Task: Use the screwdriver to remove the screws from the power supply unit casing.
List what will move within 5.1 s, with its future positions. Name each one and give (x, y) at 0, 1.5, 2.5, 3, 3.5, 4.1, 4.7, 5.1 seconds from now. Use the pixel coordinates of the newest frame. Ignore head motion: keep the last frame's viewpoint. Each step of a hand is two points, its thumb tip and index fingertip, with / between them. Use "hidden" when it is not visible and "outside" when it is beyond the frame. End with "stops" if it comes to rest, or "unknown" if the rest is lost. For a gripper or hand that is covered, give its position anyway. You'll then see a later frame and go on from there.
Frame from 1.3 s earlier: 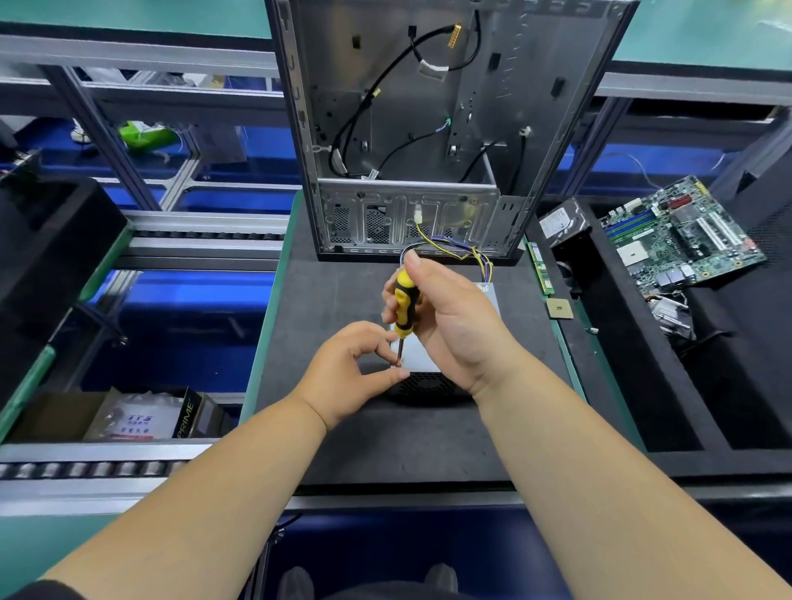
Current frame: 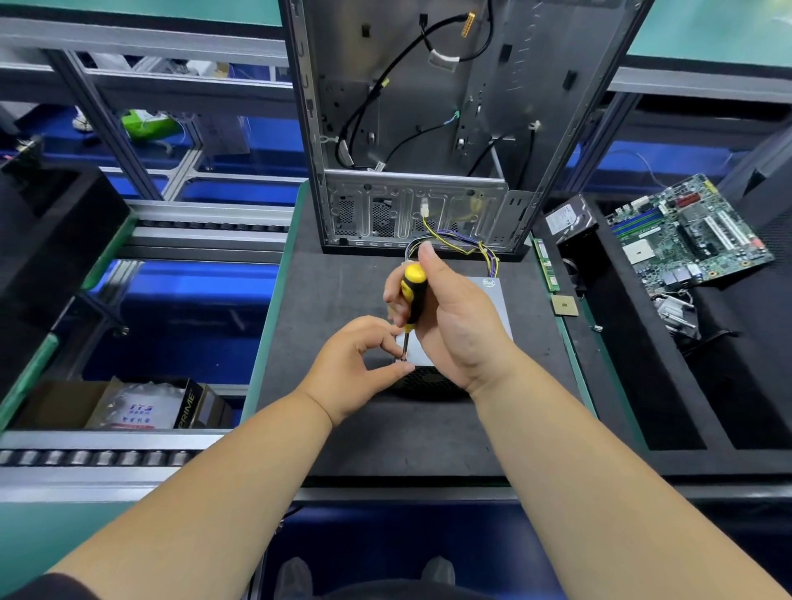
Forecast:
yellow and black screwdriver: (412, 301) (420, 314) (431, 303) (424, 286) (423, 313) (410, 318) (415, 309) (423, 308)
left hand: (408, 366)/(400, 359) (408, 369)/(401, 360) (425, 332)/(431, 316) (427, 325)/(409, 321) (406, 378)/(409, 343) (405, 370)/(403, 358) (413, 353)/(420, 343) (417, 357)/(418, 342)
right hand: (417, 244)/(386, 300) (413, 297)/(417, 286) (427, 314)/(425, 308) (386, 292)/(426, 280) (417, 295)/(424, 292) (390, 293)/(411, 279) (403, 306)/(405, 295) (395, 285)/(432, 283)

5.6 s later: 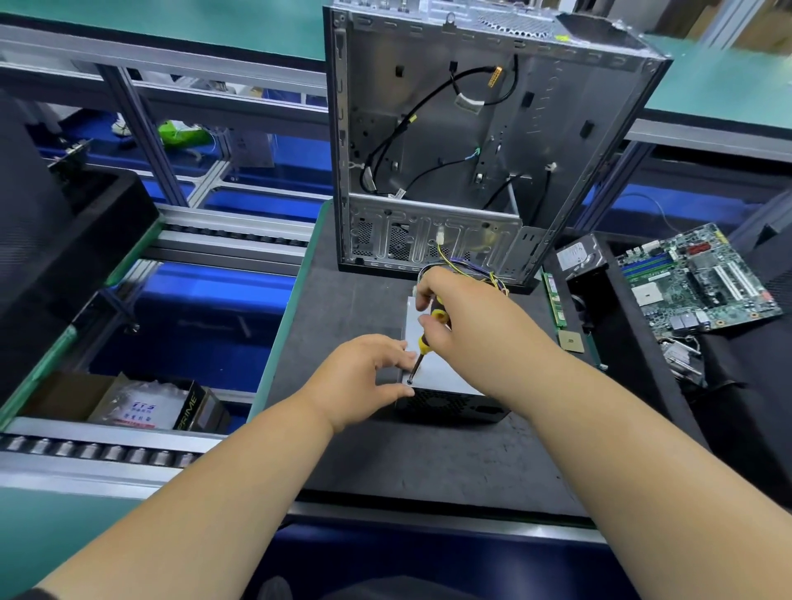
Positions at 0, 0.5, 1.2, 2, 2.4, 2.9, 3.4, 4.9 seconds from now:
yellow and black screwdriver: (428, 336) (427, 341) (430, 334) (433, 326) (436, 321) (433, 328) (430, 325) (430, 315)
left hand: (410, 391)/(414, 365) (419, 377)/(428, 370) (422, 368)/(430, 340) (438, 351)/(439, 332) (434, 351)/(428, 337) (432, 385)/(432, 346) (410, 388)/(410, 377) (416, 386)/(415, 379)
right hand: (425, 313)/(420, 309) (399, 316)/(425, 304) (431, 325)/(418, 321) (430, 317)/(430, 312) (415, 333)/(420, 311) (415, 313)/(430, 309) (404, 314)/(423, 310) (407, 312)/(428, 288)

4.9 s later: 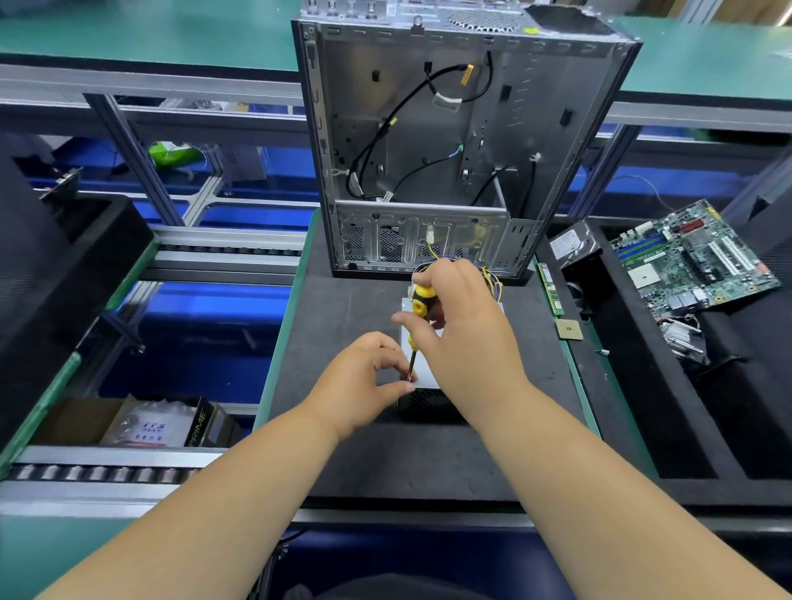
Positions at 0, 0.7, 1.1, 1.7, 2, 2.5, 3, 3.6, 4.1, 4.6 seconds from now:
right hand: (396, 314)/(416, 288) (405, 321)/(411, 293) (423, 331)/(409, 289) (425, 325)/(416, 280) (425, 327)/(411, 291) (422, 320)/(424, 296) (431, 337)/(415, 307) (425, 322)/(413, 290) (414, 327)/(411, 292) (425, 333)/(409, 286)

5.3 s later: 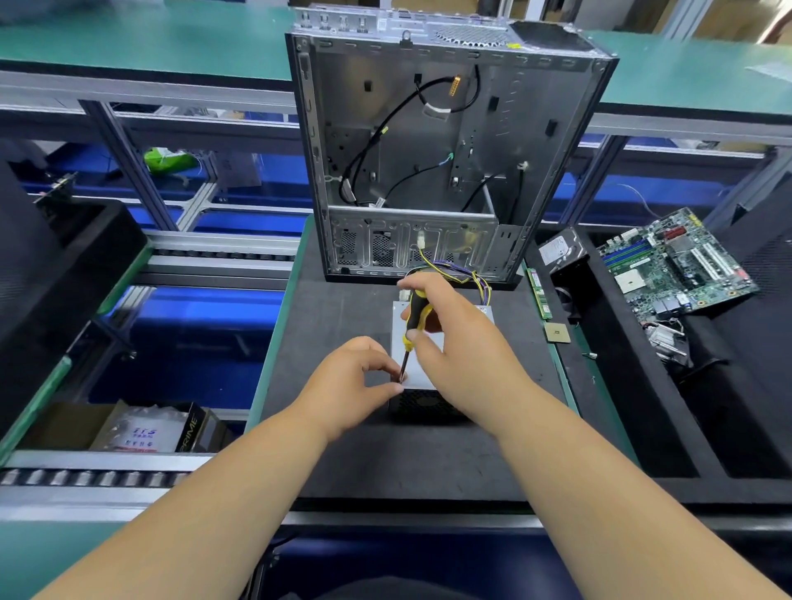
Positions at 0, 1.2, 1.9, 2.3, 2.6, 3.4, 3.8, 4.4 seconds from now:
yellow and black screwdriver: (416, 322) (548, 316) (659, 348) (700, 321) (654, 328) (574, 399) (568, 394) (568, 394)
grey metal power supply cover: (432, 341) (432, 341) (432, 341) (432, 341) (432, 341) (432, 341) (432, 341) (447, 329)
left hand: (401, 387)/(404, 381) (494, 318)/(498, 305) (593, 341)/(599, 328) (618, 321)/(633, 324) (605, 309)/(627, 322) (549, 319)/(556, 313) (424, 283)/(421, 270) (419, 316)/(408, 340)
right hand: (413, 333)/(397, 289) (501, 327)/(507, 310) (636, 361)/(631, 344) (667, 325)/(655, 304) (650, 352)/(644, 349) (558, 392)/(575, 381) (539, 339)/(542, 352) (468, 327)/(459, 348)

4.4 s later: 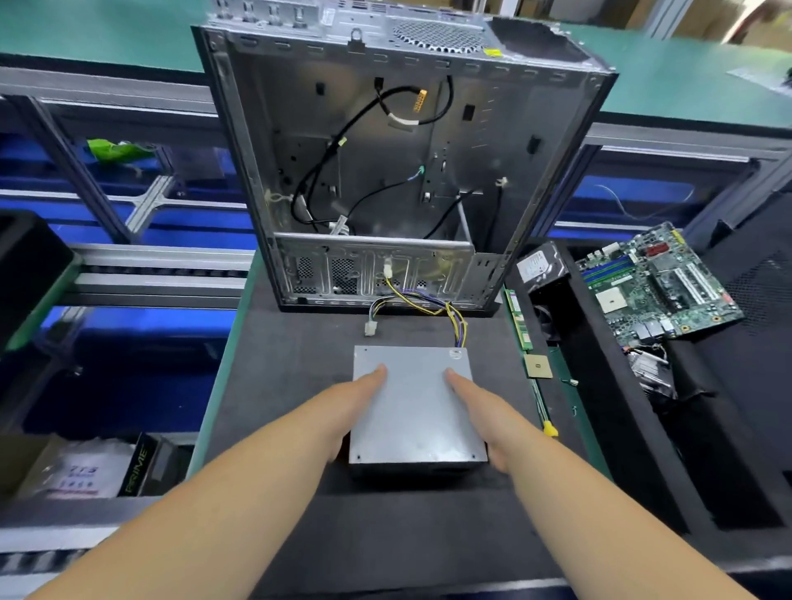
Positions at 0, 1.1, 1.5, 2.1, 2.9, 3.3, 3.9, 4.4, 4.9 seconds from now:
grey metal power supply cover: (415, 403) (424, 399) (424, 404) (425, 398) (423, 397) (424, 397) (424, 390) (420, 345) (330, 309)
power supply base with circuit board and wires: (416, 470) (427, 469) (431, 472) (433, 470) (429, 465) stops
left hand: (385, 362)/(374, 383) (397, 377)/(394, 397) (396, 386)/(396, 401) (415, 381)/(407, 398) (388, 402)/(392, 411) (389, 385)/(387, 404) (393, 385)/(388, 403) (385, 341)/(385, 357) (278, 335)/(274, 346)
right hand: (442, 371)/(432, 392) (445, 372)/(433, 389) (443, 378)/(434, 394) (436, 381)/(435, 398) (454, 392)/(451, 400) (456, 391)/(458, 401) (458, 387)/(459, 399) (477, 335)/(468, 355) (318, 349)/(366, 272)

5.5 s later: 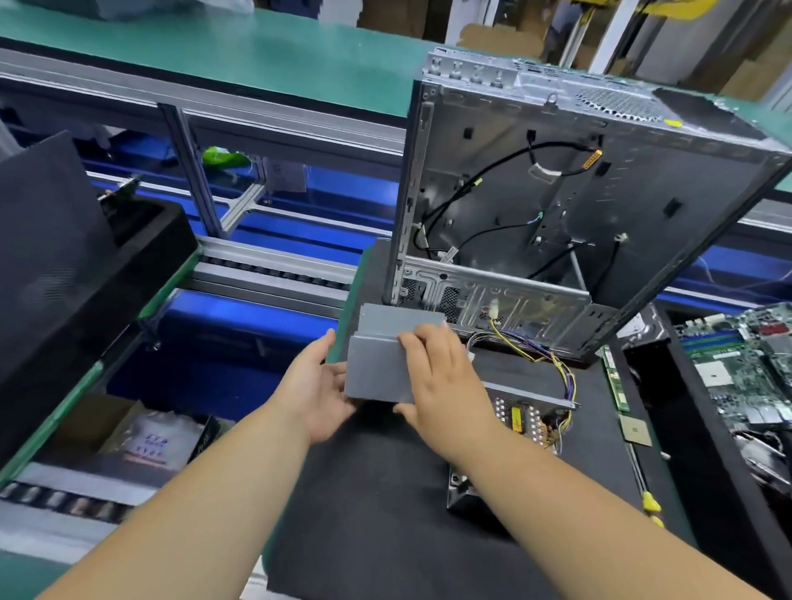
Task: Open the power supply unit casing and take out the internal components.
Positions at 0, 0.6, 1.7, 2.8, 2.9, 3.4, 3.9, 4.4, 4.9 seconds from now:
yellow and black screwdriver: (648, 499) (648, 499) hidden (666, 474) (651, 450) (594, 410) (626, 396) (551, 408) (527, 399)
power supply base with circuit board and wires: (517, 433) (517, 433) (549, 464) (546, 465) (544, 463) (537, 460) (535, 458) (525, 463) (525, 462)
left hand: (338, 331)/(371, 358) (329, 324)/(356, 344) (544, 434)/(554, 401) (547, 456)/(548, 432) (541, 460)/(533, 430) (540, 514)/(532, 414) (537, 511)/(516, 421) (539, 496)/(513, 411) (522, 523)/(510, 444)
right hand: (403, 423)/(417, 344) (391, 415)/(387, 383) (613, 432)/(620, 437) (661, 460)/(668, 450) (633, 432)/(640, 427) (566, 380)/(566, 391) (590, 396)/(603, 406) (535, 417)/(525, 406) (549, 428)/(510, 390)

